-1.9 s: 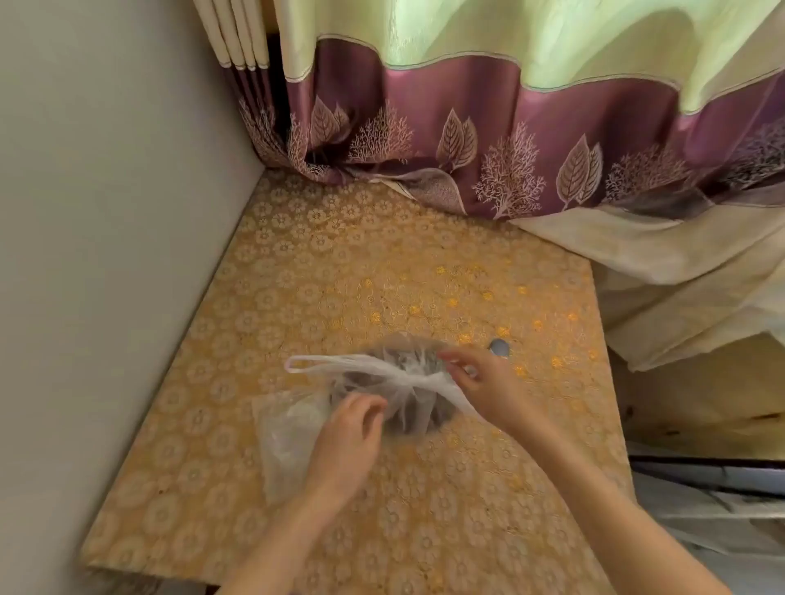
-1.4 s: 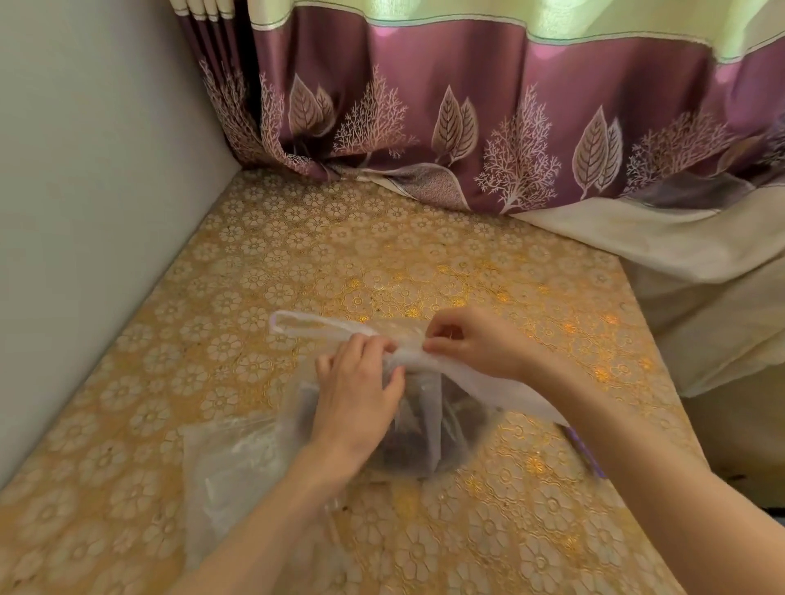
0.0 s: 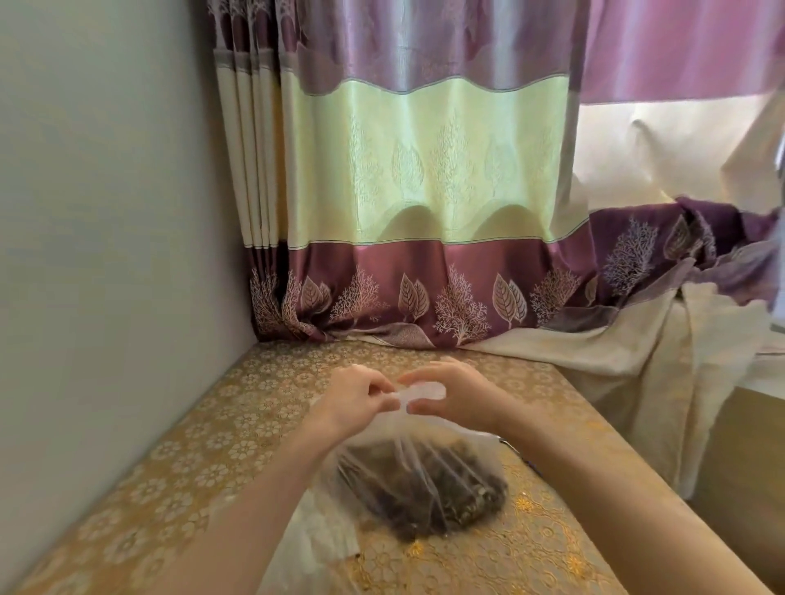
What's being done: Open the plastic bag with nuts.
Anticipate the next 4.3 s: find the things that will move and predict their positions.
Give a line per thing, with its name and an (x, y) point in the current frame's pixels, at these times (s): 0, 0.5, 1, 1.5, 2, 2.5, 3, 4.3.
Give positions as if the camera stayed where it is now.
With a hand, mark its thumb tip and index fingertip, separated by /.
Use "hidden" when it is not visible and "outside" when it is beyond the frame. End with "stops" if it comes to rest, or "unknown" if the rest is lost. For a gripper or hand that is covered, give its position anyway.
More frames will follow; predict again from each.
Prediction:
white plastic bag of nuts: (415, 472) (406, 440) (408, 445) (406, 446) (401, 447) (401, 456) (410, 462) (415, 470)
left hand: (403, 398)/(397, 387) (326, 341)/(322, 354) (365, 327)/(360, 345) (322, 313)/(304, 331) (321, 360)/(333, 366) (367, 382)/(381, 379) (287, 439)/(293, 435) (348, 474)/(332, 415)
right hand: (404, 403)/(393, 380) (485, 340)/(474, 349) (443, 342)/(437, 358) (453, 333)/(452, 359) (399, 394)/(408, 383) (392, 382)/(392, 391) (498, 431)/(505, 430) (450, 456)/(469, 423)

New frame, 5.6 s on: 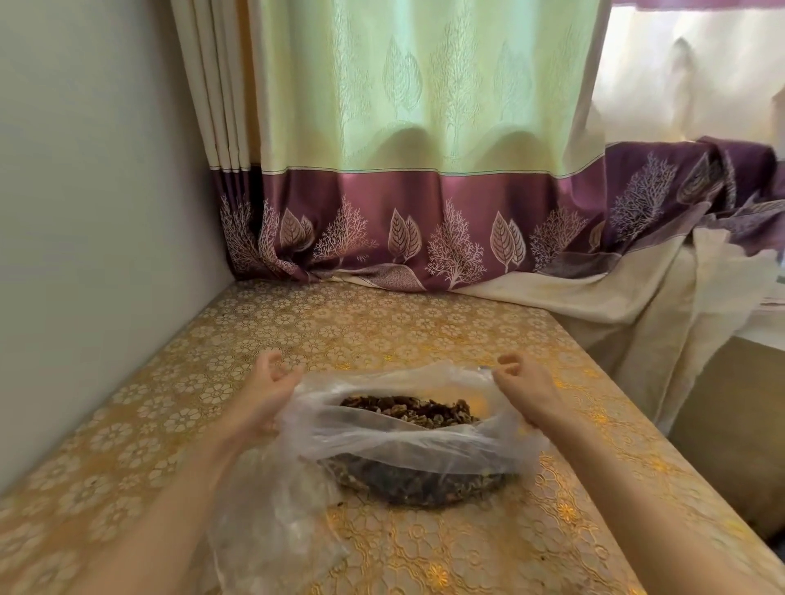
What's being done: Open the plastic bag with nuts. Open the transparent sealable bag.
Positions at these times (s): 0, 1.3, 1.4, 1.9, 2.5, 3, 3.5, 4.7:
white plastic bag of nuts: (411, 436) (402, 433) (407, 430) (405, 425) (402, 426) (393, 403) (393, 386) (392, 389)
transparent sealable bag: (276, 521) (276, 521) (276, 521) (276, 521) (276, 521) (276, 521) (276, 521) (253, 511)
left hand: (307, 372)/(298, 365) (318, 392)/(301, 400) (332, 394)/(301, 369) (310, 382)/(314, 387) (328, 375)/(316, 382) (321, 362)/(329, 357) (346, 371)/(334, 328) (233, 471)/(209, 476)
right hand: (497, 373)/(497, 369) (482, 407)/(511, 427) (479, 391)/(525, 399) (505, 386)/(498, 395) (450, 368)/(462, 370) (457, 356)/(452, 360) (434, 348)/(444, 331) (334, 491)/(327, 451)

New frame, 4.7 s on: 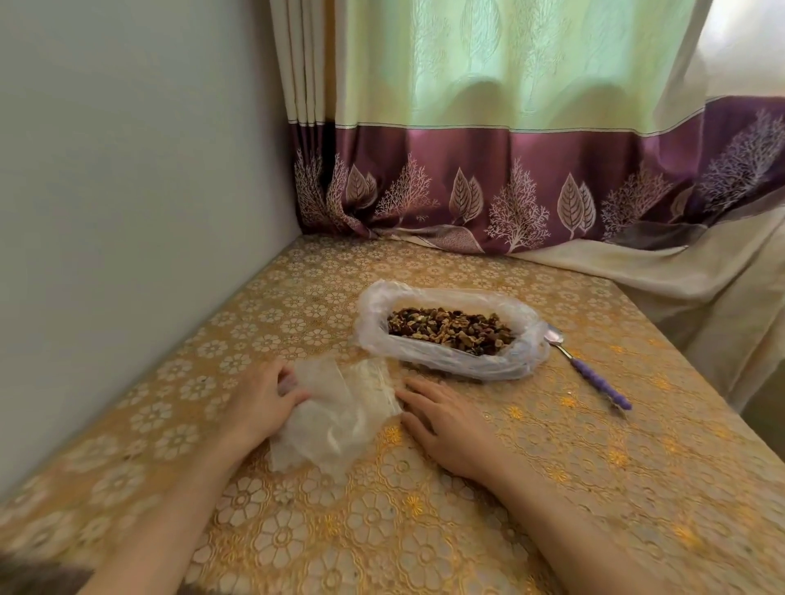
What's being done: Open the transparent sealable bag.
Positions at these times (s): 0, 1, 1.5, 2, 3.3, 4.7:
transparent sealable bag: (329, 417) (278, 289) (374, 320) (390, 330) (386, 338) (411, 357)
transparent sealable bag: (307, 423) (242, 299) (259, 360) stops
left hand: (311, 386)/(293, 386) (232, 285)/(230, 302) (384, 332)/(378, 330) (429, 381)/(417, 368) (411, 369)/(422, 369) (430, 380)/(417, 315)
right hand: (398, 410)/(391, 379) (316, 360)/(321, 335) (432, 362)/(419, 359) (429, 365)/(418, 371) (412, 372)/(411, 381) (449, 358)/(438, 359)

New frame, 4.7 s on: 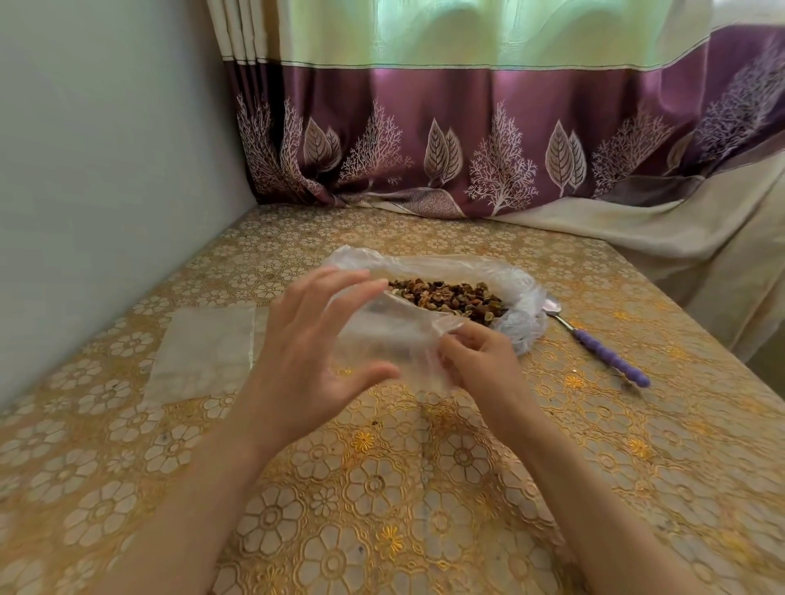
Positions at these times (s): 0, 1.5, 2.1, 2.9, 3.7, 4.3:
transparent sealable bag: (386, 337) (272, 325) (255, 314) (249, 308) (254, 310) (287, 317)
left hand: (407, 368)/(386, 283) (316, 326)/(288, 285) (291, 307)/(265, 281) (281, 301)/(258, 279) (289, 305)/(267, 281) (321, 322)/(298, 287)
right hand: (431, 337)/(417, 340) (375, 442)/(377, 439) (370, 379)/(369, 385) (355, 350)/(345, 352) (352, 345)/(349, 349) (370, 303)/(367, 314)

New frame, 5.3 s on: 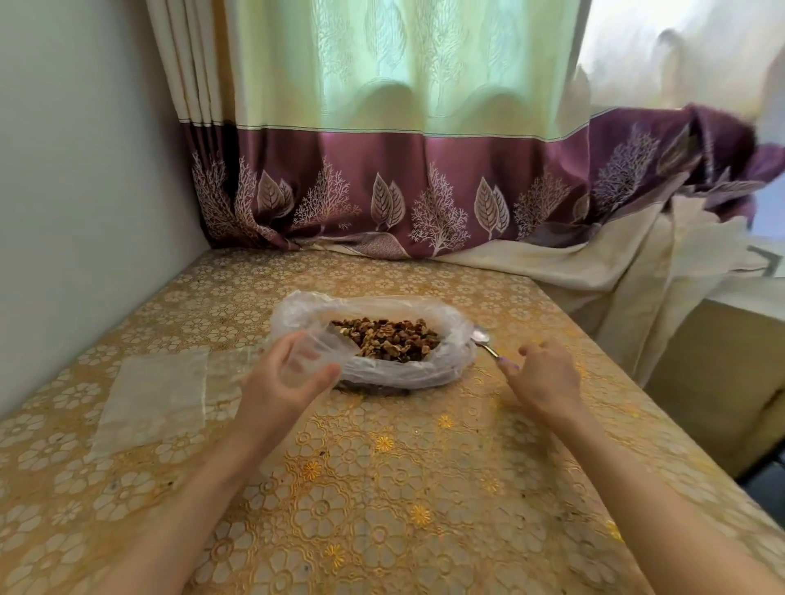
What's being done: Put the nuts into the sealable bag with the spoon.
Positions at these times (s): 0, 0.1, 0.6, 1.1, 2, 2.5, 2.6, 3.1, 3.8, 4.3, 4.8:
transparent sealable bag: (313, 364) (314, 362) (295, 363) (284, 370) (297, 368) (296, 368) (295, 369) (285, 377) (281, 379) (290, 382) (290, 380)
metal spoon with purple handle: (500, 361) (511, 365) (495, 305) (453, 319) (420, 341) (418, 336) (419, 328) (365, 312) (412, 297) (413, 322) (415, 324)
left hand: (340, 368)/(325, 348) (345, 360)/(329, 347) (333, 358)/(308, 348) (320, 360)/(296, 341) (338, 364)/(303, 332) (335, 366)/(297, 330) (332, 364)/(294, 331) (321, 352)/(295, 332) (315, 347)/(289, 329) (324, 351)/(298, 329) (321, 354)/(299, 328)
right hand: (504, 354)/(521, 352) (513, 367)/(528, 368) (498, 306)/(503, 313) (469, 291)/(461, 315) (437, 329)/(420, 343) (440, 323)/(422, 335) (442, 317)/(422, 329) (392, 295)/(374, 312) (446, 280)/(425, 299) (431, 307)/(414, 322) (440, 318)/(424, 325)

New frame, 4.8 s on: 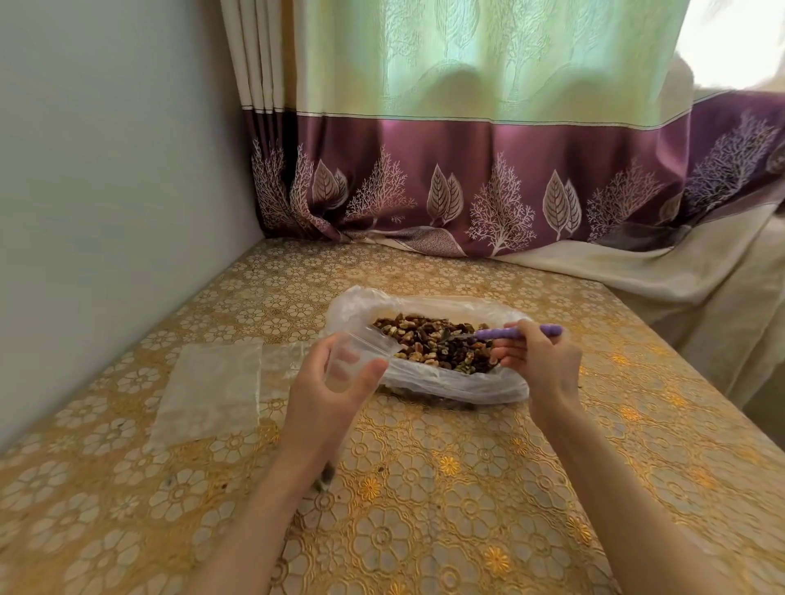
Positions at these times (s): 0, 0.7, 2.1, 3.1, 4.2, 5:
transparent sealable bag: (348, 386) (340, 390) (333, 388) (356, 392) (334, 387) (322, 386)
metal spoon with purple handle: (491, 334) (422, 316) (482, 333) (481, 333) (458, 286) (476, 333)
left hand: (385, 362)/(358, 329) (375, 355)/(348, 324) (365, 342)/(349, 327) (393, 368)/(354, 327) (360, 338)/(339, 324) (340, 333)/(327, 323)
right hand: (513, 327)/(496, 334) (450, 294)/(434, 312) (498, 312)/(476, 338) (503, 328)/(479, 336) (488, 278)/(475, 289) (486, 312)/(474, 332)

